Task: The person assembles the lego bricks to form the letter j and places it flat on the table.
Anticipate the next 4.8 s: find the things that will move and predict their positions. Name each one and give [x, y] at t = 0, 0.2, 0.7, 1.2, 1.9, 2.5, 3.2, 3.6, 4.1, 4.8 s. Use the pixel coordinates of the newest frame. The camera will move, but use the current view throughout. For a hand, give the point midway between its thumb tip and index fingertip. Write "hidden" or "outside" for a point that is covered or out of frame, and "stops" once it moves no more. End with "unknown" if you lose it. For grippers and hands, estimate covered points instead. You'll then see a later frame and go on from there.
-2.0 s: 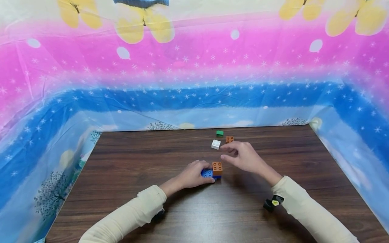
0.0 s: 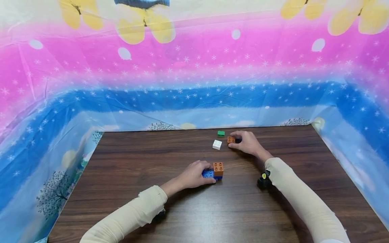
orange square lego brick: [231, 140] [231, 140] [232, 140] [232, 139] [228, 142] [224, 150] [220, 159] [219, 163] stops
right hand: [224, 138] [224, 138] [224, 139] [224, 138] [220, 141] [216, 149] [213, 158] [212, 162] stops

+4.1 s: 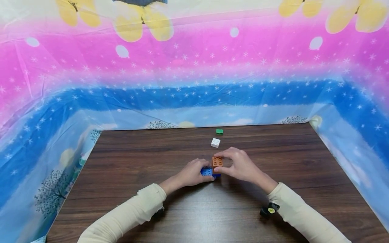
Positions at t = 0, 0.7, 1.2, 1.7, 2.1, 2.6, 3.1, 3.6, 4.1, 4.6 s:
right hand: [210, 161] [210, 162] [210, 162] [209, 163] [210, 163] [209, 159] [210, 150] [212, 142] stops

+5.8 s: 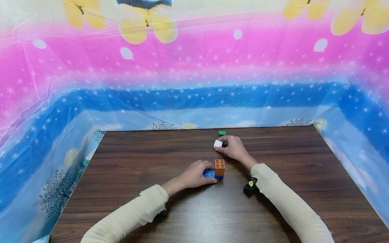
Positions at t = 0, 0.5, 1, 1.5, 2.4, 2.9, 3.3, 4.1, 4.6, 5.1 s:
white square lego brick: [218, 144] [219, 142] [220, 142] [220, 144] [221, 156] [221, 161] stops
right hand: [212, 143] [213, 141] [214, 140] [214, 143] [214, 154] [214, 159] stops

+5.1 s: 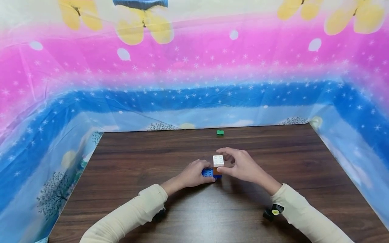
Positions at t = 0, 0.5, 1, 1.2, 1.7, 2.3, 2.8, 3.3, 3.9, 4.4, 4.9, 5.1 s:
orange square lego brick: [216, 169] [216, 169] [216, 170] [216, 170] [218, 166] [220, 157] stops
white square lego brick: [218, 161] [218, 161] [218, 161] [218, 161] [220, 157] [221, 148] [220, 146] [220, 149] stops
left hand: [210, 172] [207, 168] [198, 168] [198, 170] [199, 168] [201, 167] [202, 165] [201, 165] [201, 165] [203, 167] stops
right hand: [211, 159] [213, 163] [213, 163] [213, 163] [215, 157] [217, 149] [216, 146] [215, 149] [215, 151] [216, 148] [219, 138] [219, 134]

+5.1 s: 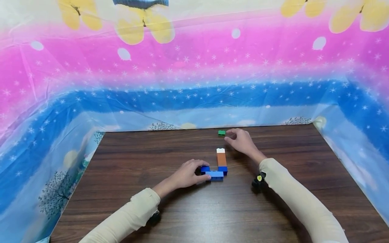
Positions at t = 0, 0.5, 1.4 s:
small green lego brick: [222, 132] [221, 132] [219, 141]

